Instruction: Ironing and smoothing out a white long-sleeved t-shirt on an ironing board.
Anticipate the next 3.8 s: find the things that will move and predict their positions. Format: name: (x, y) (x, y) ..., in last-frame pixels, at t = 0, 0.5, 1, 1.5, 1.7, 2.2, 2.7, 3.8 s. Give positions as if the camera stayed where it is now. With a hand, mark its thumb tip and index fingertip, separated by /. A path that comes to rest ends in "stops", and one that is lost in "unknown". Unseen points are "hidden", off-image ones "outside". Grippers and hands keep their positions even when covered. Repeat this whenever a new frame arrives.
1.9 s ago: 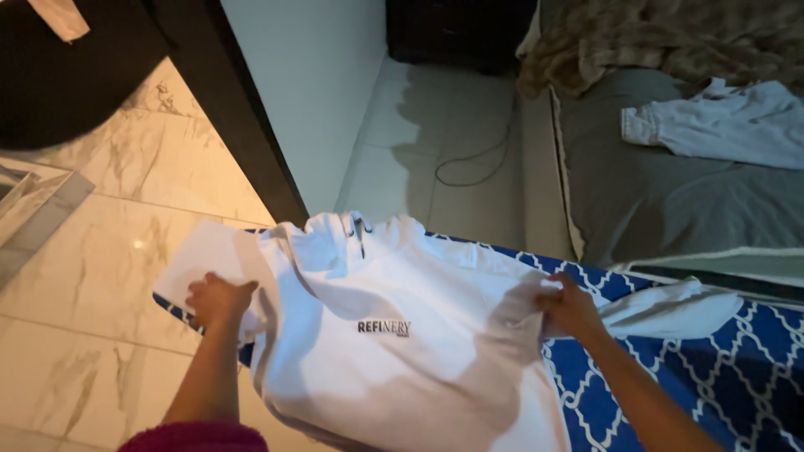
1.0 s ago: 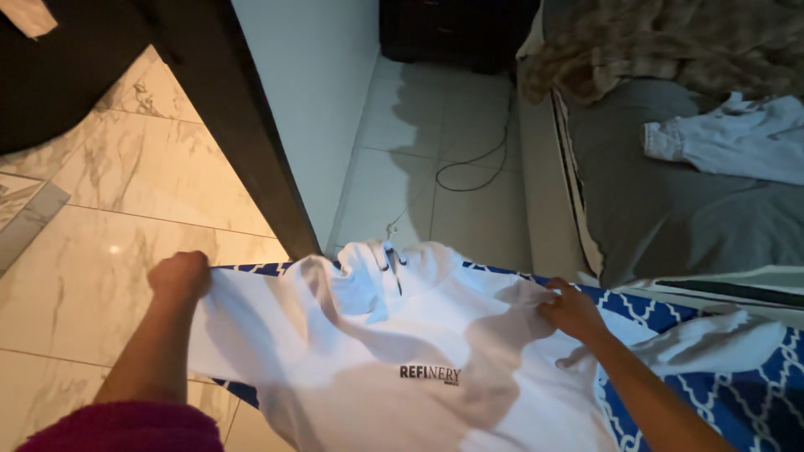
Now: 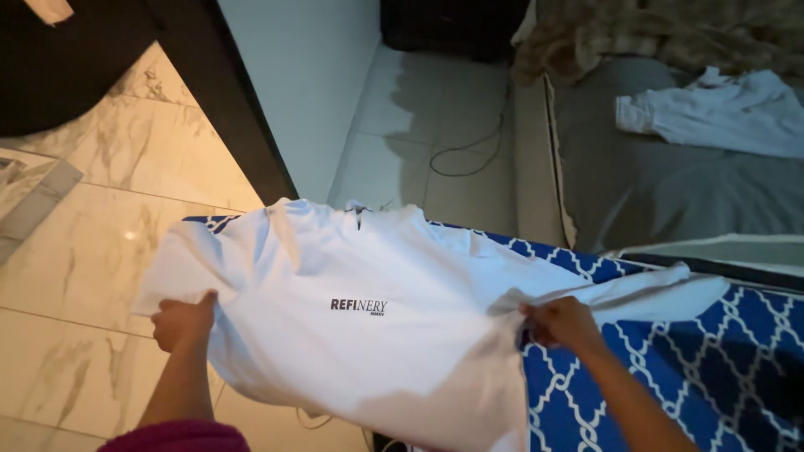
white long-sleeved shirt with REFINERY logo: (374, 311) (378, 314) (376, 314) (356, 312) (353, 316) (353, 310) (353, 329) (327, 317)
left hand: (215, 292)/(167, 310) (226, 315)/(223, 318) (213, 310)/(207, 303) (191, 296)/(168, 288) (289, 253)/(278, 241) (207, 260)/(203, 244) (158, 269)/(152, 273) (144, 313)/(163, 304)
right hand: (523, 305)/(539, 331) (511, 347)/(507, 339) (518, 355)/(520, 342) (533, 317)/(523, 330) (564, 337)/(586, 309) (602, 310)/(603, 314) (483, 255)/(489, 254) (210, 252)/(222, 246)

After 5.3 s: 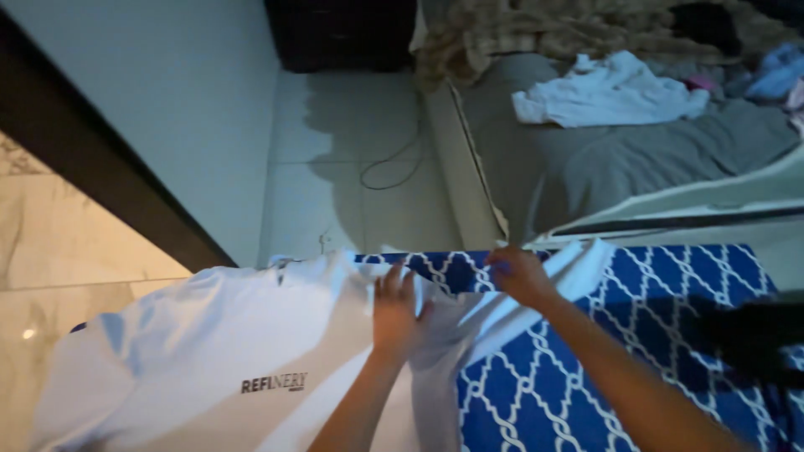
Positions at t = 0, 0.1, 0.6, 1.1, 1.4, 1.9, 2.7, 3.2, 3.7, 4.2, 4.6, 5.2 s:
white long-sleeved shirt with REFINERY logo: (283, 364) (287, 366) (296, 350) (297, 333) (310, 325) (325, 322) (336, 316) (345, 317) (375, 322) (416, 336) (396, 334) (453, 352)
black clothes iron: (756, 336) (756, 336) (756, 336) (756, 336) (756, 336) (756, 336) (756, 336) (756, 336) (756, 336) (756, 336) outside outside
left hand: (428, 301)/(408, 272) (456, 315)/(435, 283) (448, 374)/(449, 349) (417, 298)/(424, 289) (418, 303)/(423, 295) (528, 362)/(516, 332) (607, 372)/(625, 339) (515, 333)/(504, 322) (552, 347)/(552, 352) (576, 298)/(554, 307) (614, 361)/(600, 339) (648, 365)/(649, 359)
right hand: (496, 271)/(489, 262) (535, 285)/(520, 276) (595, 296)/(588, 291) (557, 291)/(552, 280) (627, 315)/(607, 300) (618, 320)/(615, 321) (613, 316)/(605, 317) (662, 358)/(653, 358) (687, 366)/(671, 350) (686, 376)/(676, 382) (776, 374)/outside (776, 335)/(775, 315)

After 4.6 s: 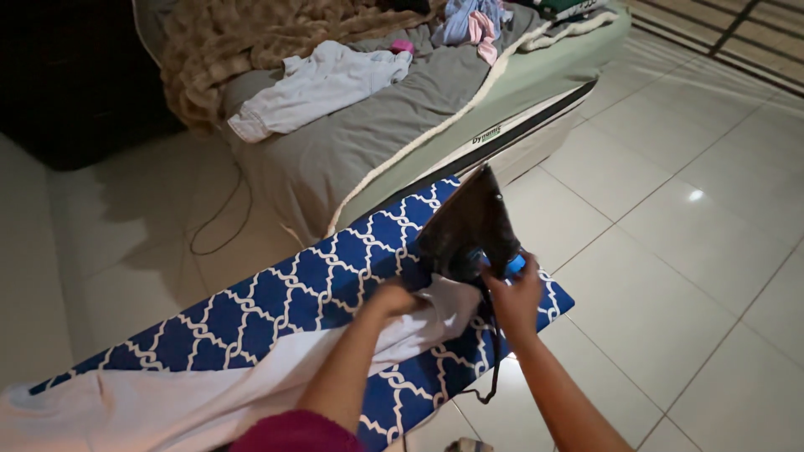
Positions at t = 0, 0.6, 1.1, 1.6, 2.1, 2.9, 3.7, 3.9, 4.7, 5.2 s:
white long-sleeved shirt with REFINERY logo: (201, 408) (246, 397) (313, 364) (319, 366) (211, 403) (167, 433) (168, 418) (175, 424) (181, 423) outside
black clothes iron: (472, 229) (474, 206) (456, 169) (477, 167) stops
left hand: (427, 306)/(417, 291) (437, 299)/(440, 292) (437, 268)/(433, 263) (350, 292)/(351, 288) (248, 335)/(252, 330) (256, 334)/(250, 332) (369, 346)/(383, 335) (417, 339)/(415, 320) (432, 343)/(425, 342) (363, 395)/(363, 375)
right hand: (486, 264)/(514, 253) (502, 224)/(496, 209) (475, 196)/(470, 175) (490, 218)/(499, 223) (489, 252)/(486, 248) (507, 267)/(502, 271) (462, 284)/(455, 276) (439, 306)/(423, 297) (467, 342)/(465, 322) (496, 324)/(486, 317)

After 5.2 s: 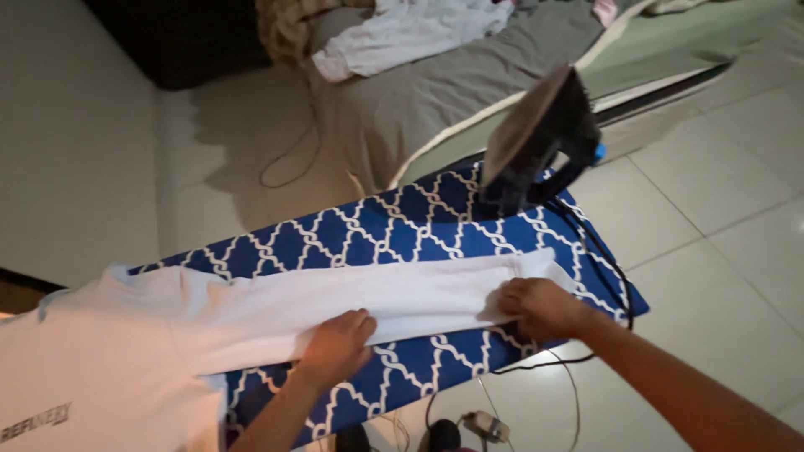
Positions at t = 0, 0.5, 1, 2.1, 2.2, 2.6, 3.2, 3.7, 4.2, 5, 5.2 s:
white long-sleeved shirt with REFINERY logo: (170, 352) (142, 374) (126, 376) (136, 356) (129, 358) (132, 367) (147, 362) (133, 352) (132, 347) (168, 327) (179, 320)
left hand: (367, 347)/(370, 329) (290, 376)/(299, 359) (247, 388)/(249, 371) (206, 254)/(207, 263) (219, 258)/(208, 272) (208, 297)/(193, 291) (243, 280)/(231, 283) (286, 275)/(275, 276) (295, 281)/(284, 274) (424, 282)/(429, 256) (453, 314)/(468, 280)
right hand: (518, 316)/(508, 307) (428, 279)/(428, 261) (434, 268)/(442, 259) (410, 289)/(409, 302) (324, 322)/(321, 310) (269, 332)/(253, 305) (277, 358)/(270, 336) (302, 366)/(283, 354) (325, 374)/(313, 336) (465, 284)/(478, 249) (477, 282)/(480, 246)

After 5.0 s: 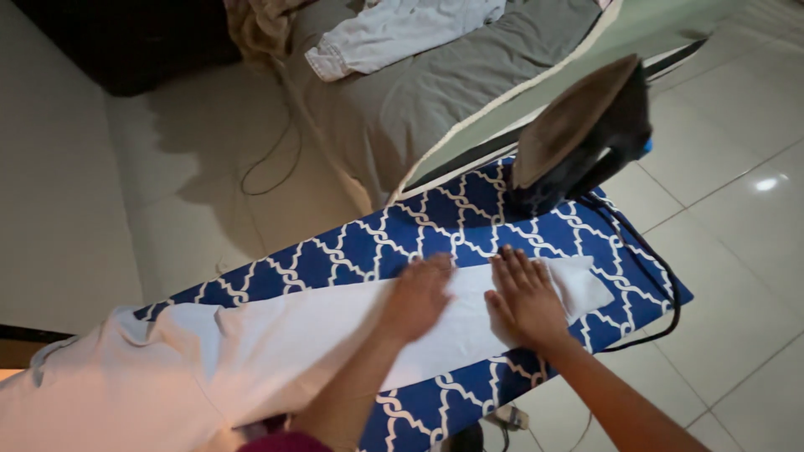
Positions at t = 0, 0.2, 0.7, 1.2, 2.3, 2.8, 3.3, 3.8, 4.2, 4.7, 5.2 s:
white long-sleeved shirt with REFINERY logo: (188, 379) (201, 370) (199, 374) (175, 396) (153, 408) (155, 419) (157, 416) (164, 417) (165, 419) (128, 438) outside
left hand: (451, 294)/(452, 266) (487, 324)/(497, 288) (483, 321)/(478, 281) (369, 338)/(358, 297) (288, 338)/(262, 301) (221, 302)/(207, 306) (195, 304)/(187, 300) (201, 302)/(191, 302) (198, 307)/(187, 311) (204, 333)/(194, 312) (269, 405)/(251, 388)
right hand: (492, 291)/(499, 254) (503, 288)/(502, 251) (494, 288)/(509, 251) (440, 309)/(444, 268) (405, 327)/(405, 281) (307, 360)/(287, 329) (306, 371)/(283, 343) (264, 369)/(253, 326) (265, 360)/(236, 336) (231, 364)/(212, 330) (290, 351)/(269, 326)

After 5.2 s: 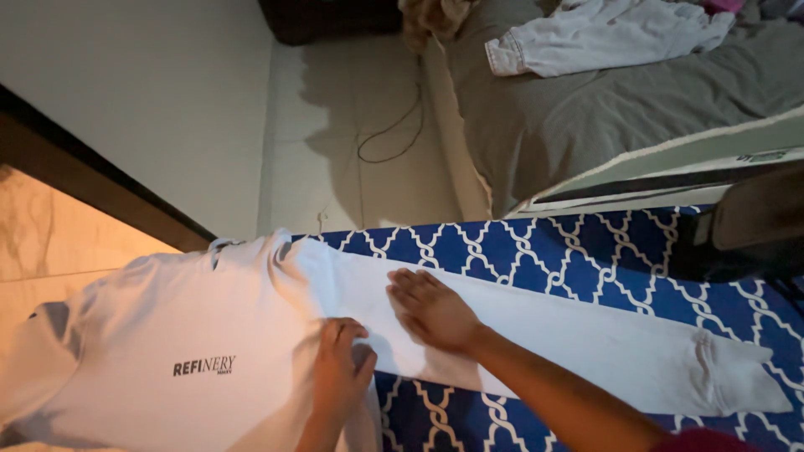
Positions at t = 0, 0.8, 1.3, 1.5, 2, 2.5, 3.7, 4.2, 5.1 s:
white long-sleeved shirt with REFINERY logo: (270, 352) (279, 366) (280, 355) (278, 360) (281, 361) (271, 355) (276, 328) (269, 339) (265, 341)
left hand: (371, 357)/(363, 336) (356, 362)/(362, 341) (372, 367)/(376, 356) (377, 339)/(374, 310) (367, 327)/(371, 302) (385, 296)/(376, 261) (333, 250)/(327, 236) (362, 278)/(362, 264) (400, 306)/(416, 278)
right hand: (403, 317)/(391, 287) (410, 375)/(389, 327) (431, 364)/(395, 348) (427, 387)/(397, 354) (455, 382)/(427, 355) (461, 378)/(452, 368) (365, 321)/(357, 283) (374, 298)/(365, 275) (520, 331)/(523, 309)

